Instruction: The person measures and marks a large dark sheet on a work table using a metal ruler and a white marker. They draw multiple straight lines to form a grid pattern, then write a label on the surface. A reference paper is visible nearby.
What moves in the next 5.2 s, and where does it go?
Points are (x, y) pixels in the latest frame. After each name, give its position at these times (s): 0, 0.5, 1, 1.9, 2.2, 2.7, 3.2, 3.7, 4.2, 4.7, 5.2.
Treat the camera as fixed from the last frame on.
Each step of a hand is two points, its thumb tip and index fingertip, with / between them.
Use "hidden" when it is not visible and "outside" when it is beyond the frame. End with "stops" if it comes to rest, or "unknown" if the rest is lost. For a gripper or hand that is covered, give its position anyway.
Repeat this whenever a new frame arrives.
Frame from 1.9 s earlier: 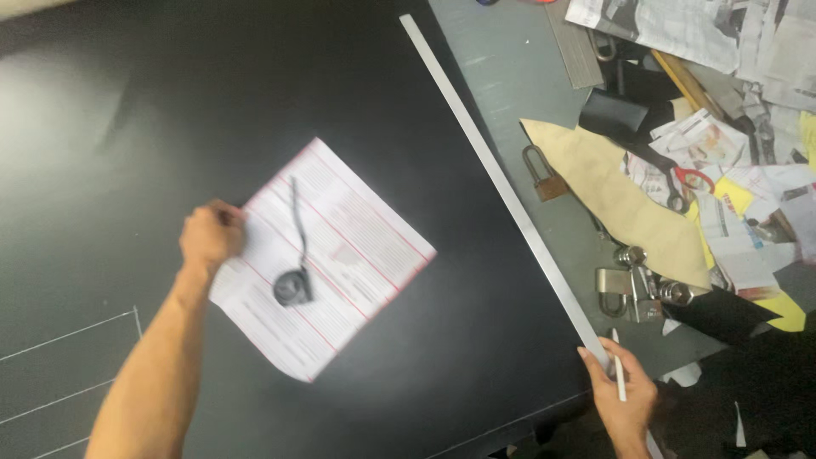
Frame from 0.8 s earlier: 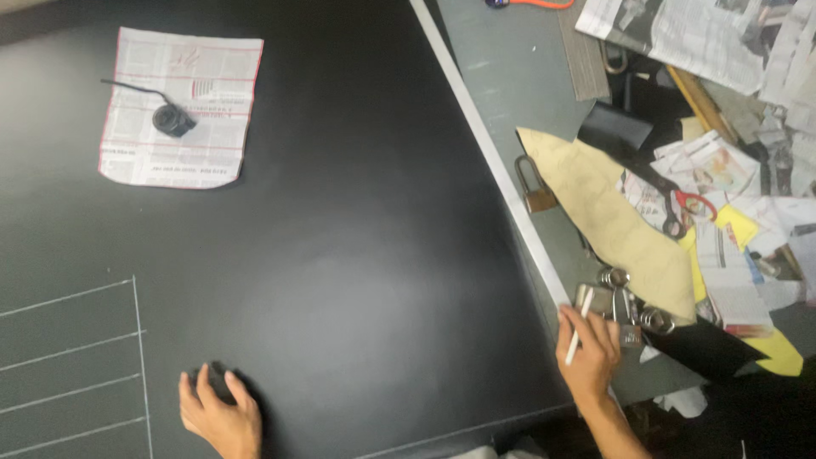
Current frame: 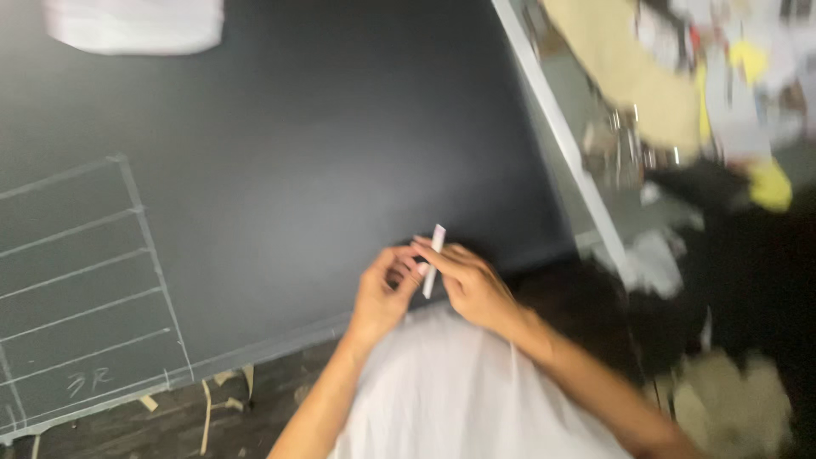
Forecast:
long metal ruler: (527, 57) (527, 57) (527, 57) (522, 68) (528, 54) (489, 65) (501, 67) stops
white marking pencil: (433, 261) (368, 277) (362, 272) (357, 276) (362, 276) (356, 277) (503, 262) (516, 253) (516, 246) (512, 250) (505, 248)
left hand: (422, 267)/(419, 256) (376, 279)/(380, 275) (363, 275)/(371, 272) (358, 278)/(366, 273) (363, 277)/(370, 273) (365, 278)/(364, 277) (503, 278)/(500, 248) (519, 249)/(522, 223) (513, 239)/(526, 223) (527, 245)/(527, 222) (518, 242)/(520, 216)
right hand: (446, 269)/(418, 244) (466, 268)/(454, 240) (604, 241)/(587, 241) (639, 283)/(644, 278) (615, 252)/(644, 224) (535, 271)/(540, 227) (531, 248)/(521, 229) (532, 237)/(521, 231) (543, 227)/(532, 224) (533, 232)/(525, 229) (523, 238)/(518, 236)

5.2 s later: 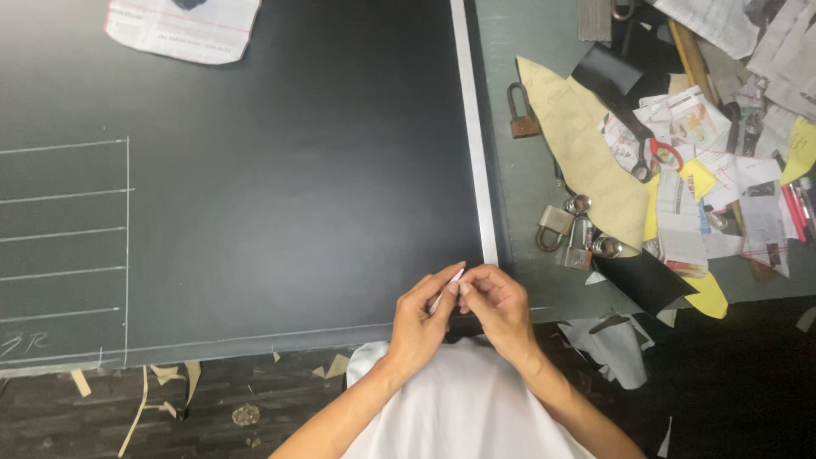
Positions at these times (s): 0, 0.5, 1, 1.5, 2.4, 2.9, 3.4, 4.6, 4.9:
white marking pencil: (445, 292) (440, 305) (452, 296) (458, 295) (488, 297) (484, 299) (483, 295) (514, 293) (514, 294)
left hand: (454, 288)/(462, 266) (440, 288)/(456, 271) (458, 294)/(469, 269) (455, 294)/(473, 273) (476, 284)/(478, 274) (470, 284)/(478, 283) (464, 285)/(471, 283) (453, 290)/(452, 285) (443, 284)/(442, 277)
right hand: (464, 287)/(460, 285) (457, 290)/(453, 287) (469, 289)/(457, 286) (471, 288)/(461, 287) (481, 307)/(474, 307) (482, 310)/(466, 307) (482, 303)/(476, 290) (515, 279)/(505, 275) (516, 278)/(507, 275)

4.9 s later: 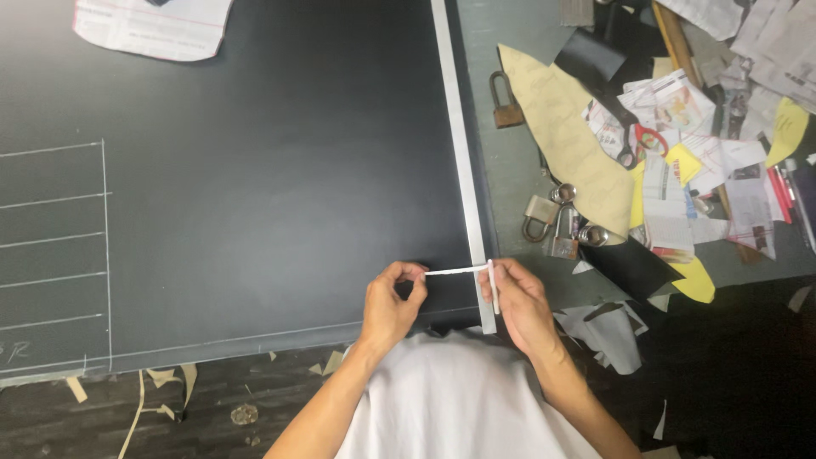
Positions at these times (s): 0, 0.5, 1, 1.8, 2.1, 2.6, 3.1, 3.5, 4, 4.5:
white marking pencil: (493, 287) (505, 288) (505, 281) (477, 268) (454, 260) (441, 249) (438, 234) (441, 225) (440, 205) (441, 190)
thin white wrapper strip: (456, 270) (455, 267) (451, 268) (409, 272) (384, 276) (373, 285) (372, 281) (375, 273) (343, 294) (354, 368)
left hand: (422, 279)/(421, 272) (410, 276)/(410, 273) (396, 280)/(395, 277) (347, 309)/(346, 306) (326, 325)/(325, 322) (321, 353)/(320, 351) (329, 363)/(326, 363) (332, 358)/(330, 359) (335, 353)/(333, 354) (355, 395)/(358, 403)
right hand: (495, 271)/(487, 268) (499, 274)/(496, 263) (513, 262)/(503, 260) (473, 253)/(466, 239) (449, 247)/(441, 237) (433, 235)/(422, 229) (428, 215)/(416, 217) (433, 206)/(421, 210) (436, 186)/(423, 194) (438, 172)/(424, 179)

